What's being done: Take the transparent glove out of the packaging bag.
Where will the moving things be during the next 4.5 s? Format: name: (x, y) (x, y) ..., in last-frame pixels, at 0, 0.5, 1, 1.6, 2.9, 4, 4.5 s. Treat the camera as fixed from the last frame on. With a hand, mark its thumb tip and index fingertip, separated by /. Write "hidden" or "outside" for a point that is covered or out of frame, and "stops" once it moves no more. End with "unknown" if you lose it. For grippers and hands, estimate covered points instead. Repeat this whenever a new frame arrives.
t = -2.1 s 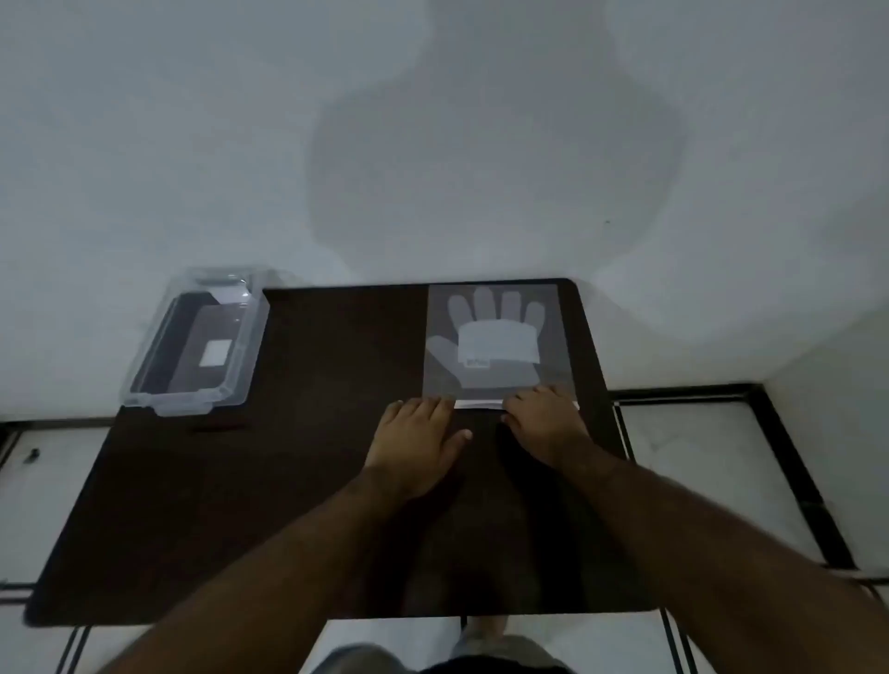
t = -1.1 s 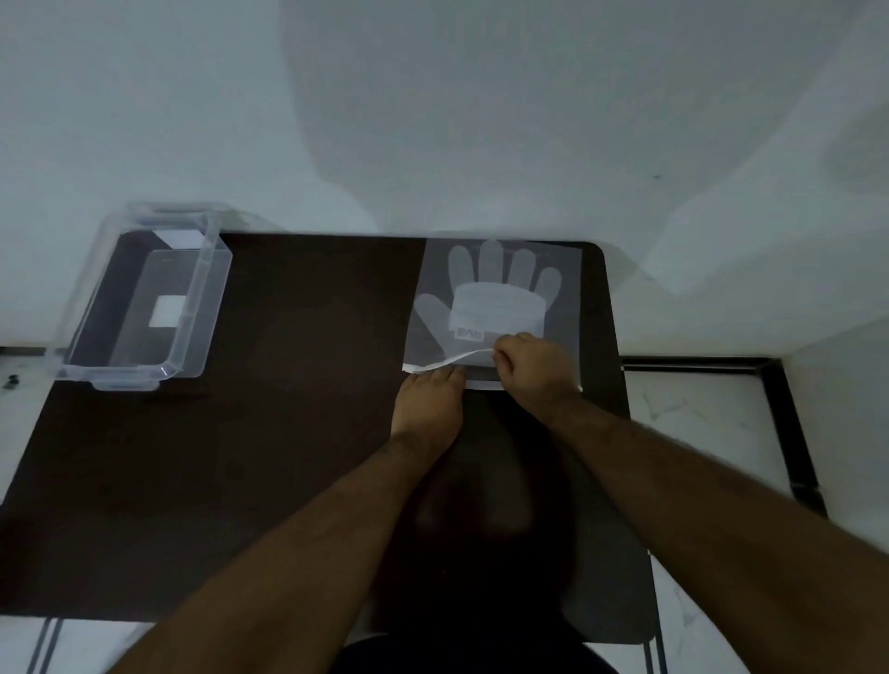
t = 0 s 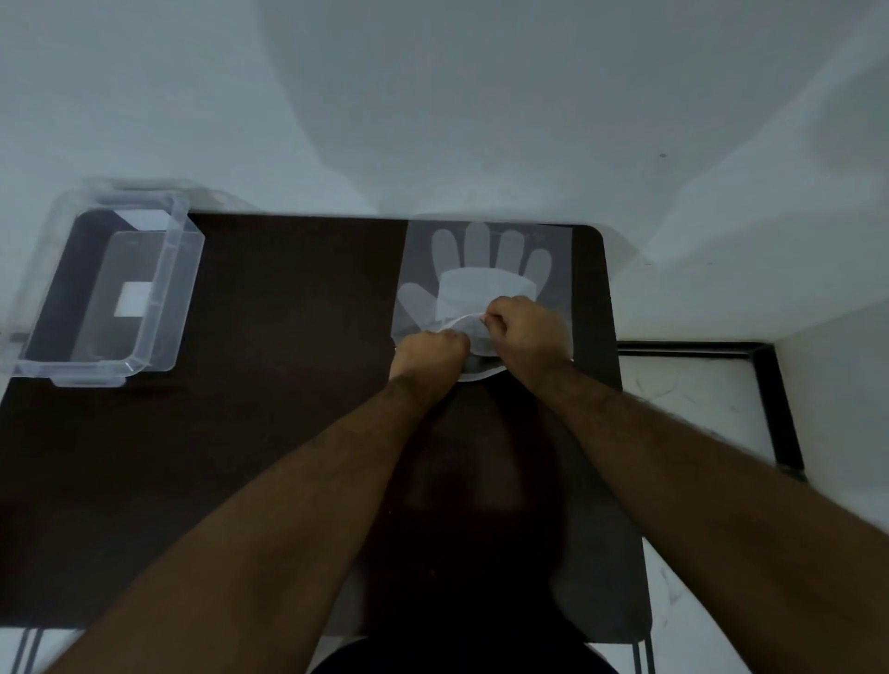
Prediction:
clear zip packaging bag: (485, 289) (480, 293) (474, 325) (475, 322) (447, 349) stops
transparent plastic glove: (478, 297) (467, 314) (475, 361) (465, 420) (439, 477) (448, 474) (452, 474)
left hand: (456, 352)/(453, 348) (457, 362)/(455, 347) (452, 423)/(454, 405) (439, 499)/(437, 473) (381, 603)/(387, 565) (320, 576)/(325, 570) (363, 571)/(364, 556)
right hand: (488, 312)/(492, 325) (466, 300)/(481, 277) (458, 326)/(482, 277) (442, 372)/(456, 341) (414, 558)/(427, 521) (350, 568)/(366, 566) (383, 562)/(379, 565)

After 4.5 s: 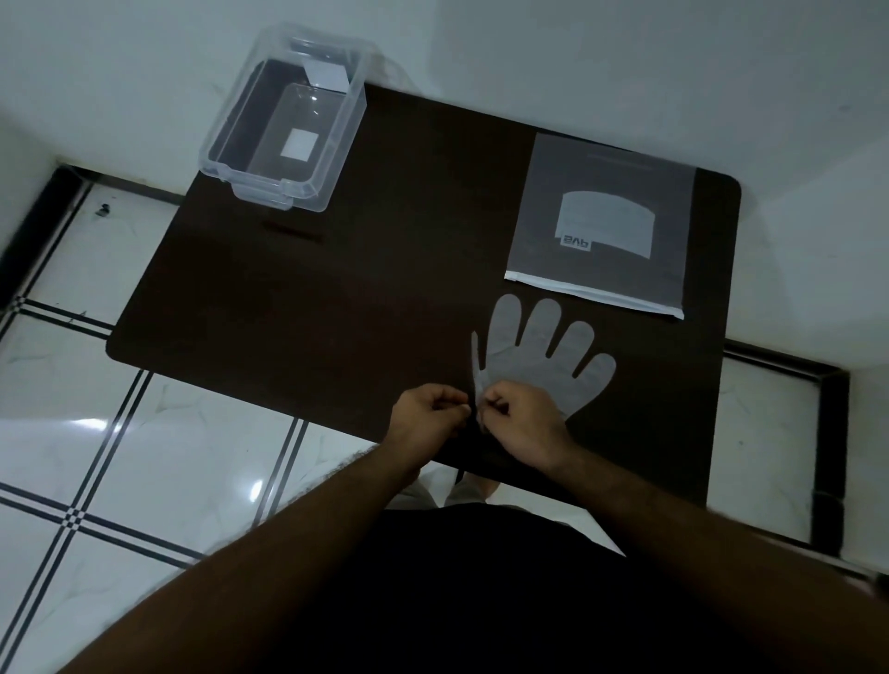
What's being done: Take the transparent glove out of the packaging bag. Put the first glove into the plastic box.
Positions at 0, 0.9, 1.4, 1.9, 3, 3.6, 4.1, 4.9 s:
transparent plastic glove: (536, 372) (535, 371) (540, 366) (555, 378) (774, 298) (790, 253) (744, 175) outside
transparent plastic glove: hidden hidden (465, 388) (505, 398) (518, 390) (514, 380) stops
left hand: (464, 411)/(465, 401) (454, 398)/(458, 394) (462, 391)/(455, 358) (520, 371)/(524, 357) (582, 314)/(584, 306) (817, 167)/(846, 156) (756, 70)/(745, 58) outside
right hand: (483, 408)/(479, 409) (494, 406)/(490, 396) (501, 394)/(497, 391) (569, 365)/(562, 363) (806, 231)/(787, 236) outside/(887, 143) (829, 98)/(853, 23) outside

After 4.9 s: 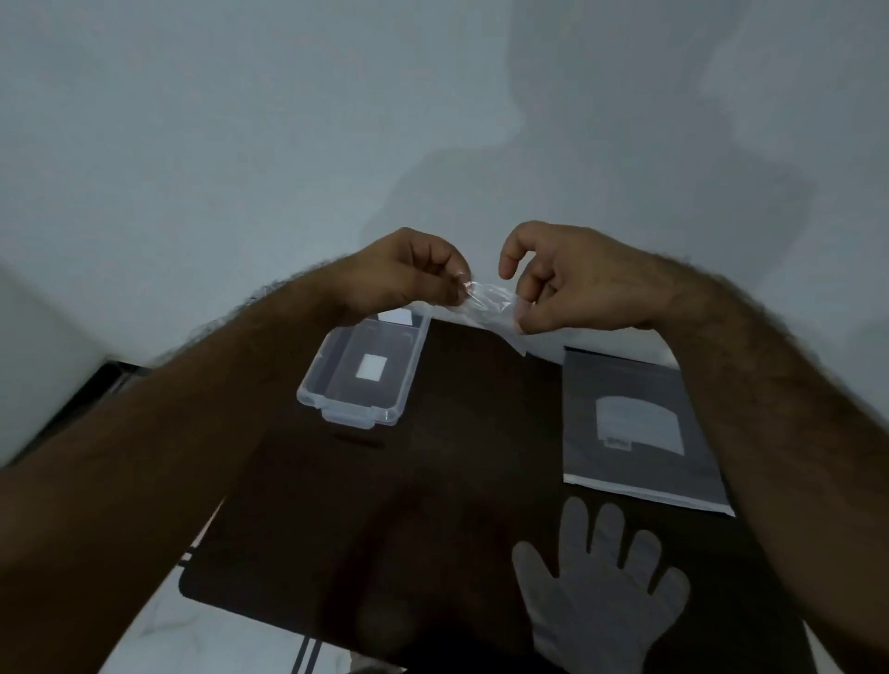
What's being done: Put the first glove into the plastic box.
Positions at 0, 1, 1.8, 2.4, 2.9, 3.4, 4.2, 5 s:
transparent plastic glove: (489, 308) (326, 240) (357, 332) (359, 248) (368, 305) (375, 346) (371, 355) (371, 356)
left hand: (448, 300)/(463, 293) (292, 205)/(295, 204) (342, 303)/(342, 301) (338, 205)/(335, 205) (333, 330)/(335, 331) (340, 376)/(345, 366) (340, 384)/(343, 379) (337, 369)/(345, 359)
right hand: (523, 326)/(506, 280) (364, 231)/(360, 228) (379, 319)/(376, 318) (394, 232)/(392, 232) (381, 346)/(384, 351) (385, 390)/(386, 374) (373, 385)/(378, 377) (378, 380)/(389, 365)

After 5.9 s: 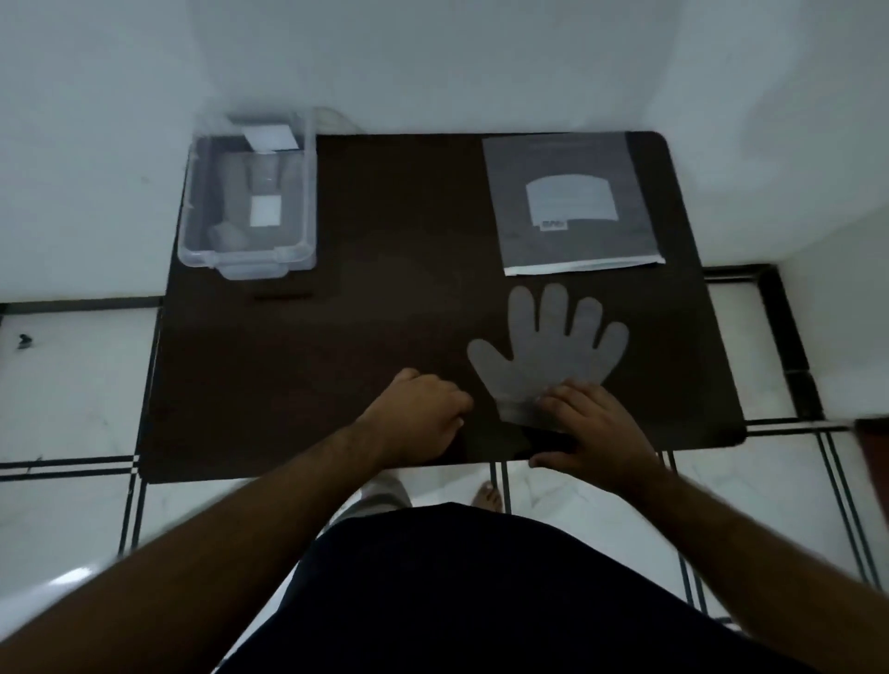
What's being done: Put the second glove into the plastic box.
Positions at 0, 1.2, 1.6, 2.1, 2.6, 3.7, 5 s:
transparent plastic glove: (547, 361) (749, 538) (556, 476) (69, 117) outside (44, 46) (67, 58)
left hand: (465, 417)/(473, 408) (526, 422)/(530, 423) (405, 295)/(415, 295) (150, 103)/(161, 105) outside (226, 210)/(226, 211) (212, 209)/(219, 200)
right hand: (535, 459)/(541, 408) (573, 406)/(563, 385) (494, 255)/(476, 241) (242, 108)/(227, 73) outside (281, 216)/(285, 211) (257, 243)/(255, 213)

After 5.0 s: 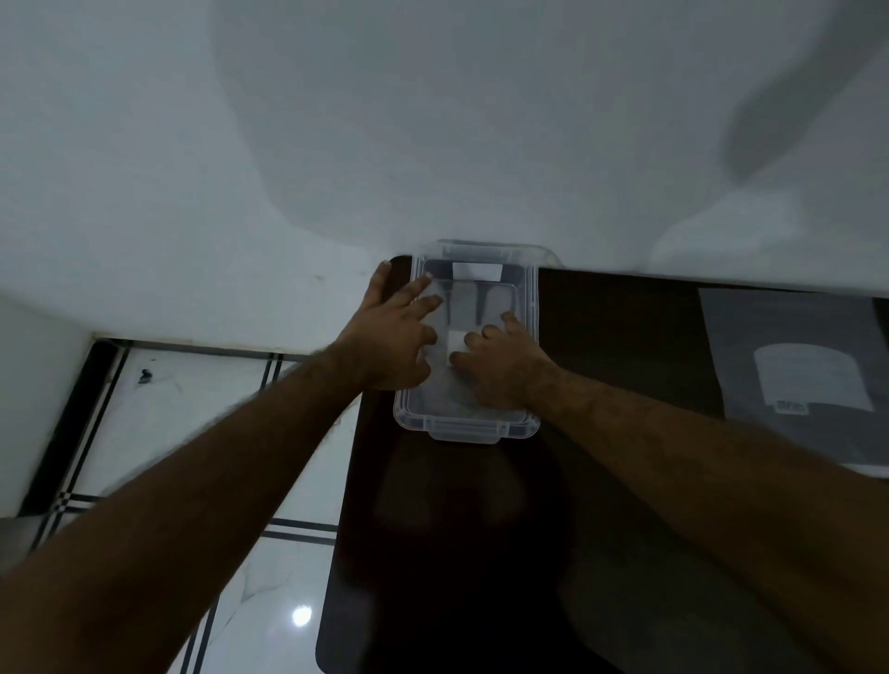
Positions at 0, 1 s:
left hand: (433, 365)/(430, 344) (454, 376)/(424, 361)

